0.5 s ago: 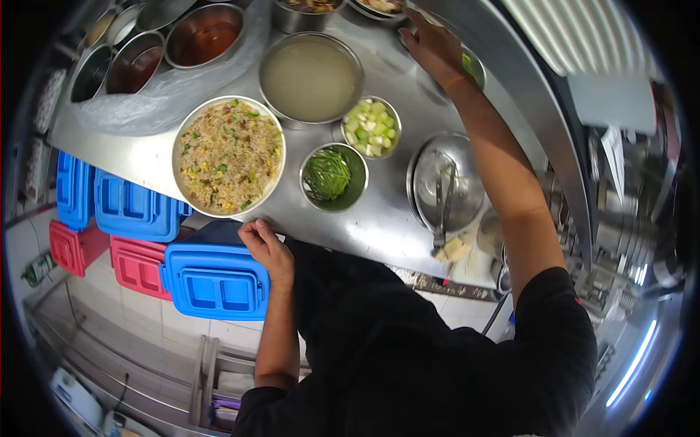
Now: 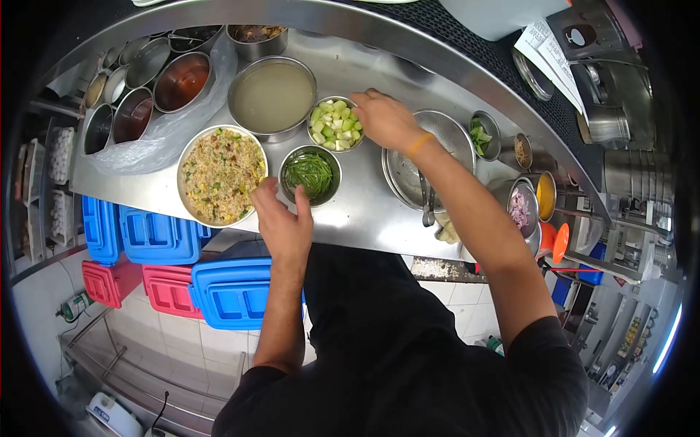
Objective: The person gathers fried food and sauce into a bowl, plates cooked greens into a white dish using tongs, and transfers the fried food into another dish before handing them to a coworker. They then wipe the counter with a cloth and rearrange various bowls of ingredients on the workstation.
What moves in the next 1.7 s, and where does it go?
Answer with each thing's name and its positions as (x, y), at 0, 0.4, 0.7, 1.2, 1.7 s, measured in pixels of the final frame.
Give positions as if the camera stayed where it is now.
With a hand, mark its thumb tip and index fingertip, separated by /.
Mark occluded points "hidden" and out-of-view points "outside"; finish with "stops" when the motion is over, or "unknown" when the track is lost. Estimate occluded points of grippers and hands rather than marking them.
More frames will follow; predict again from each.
small steel bowl of diced cucumber: (336, 123) (354, 86) (328, 50) (309, 51) (309, 51)
small steel bowl of sliced green strips: (310, 175) (339, 159) (350, 117) (359, 79) (359, 79)
left hand: (299, 189)/(277, 181) (327, 177)/(324, 186) (341, 133)/(341, 143) (369, 127)/(363, 130) (387, 166)/(379, 154)
right hand: (363, 108)/(360, 100) (376, 76)/(377, 81) (348, 49)/(350, 55) (414, 64)/(416, 63) (469, 257)/(467, 255)

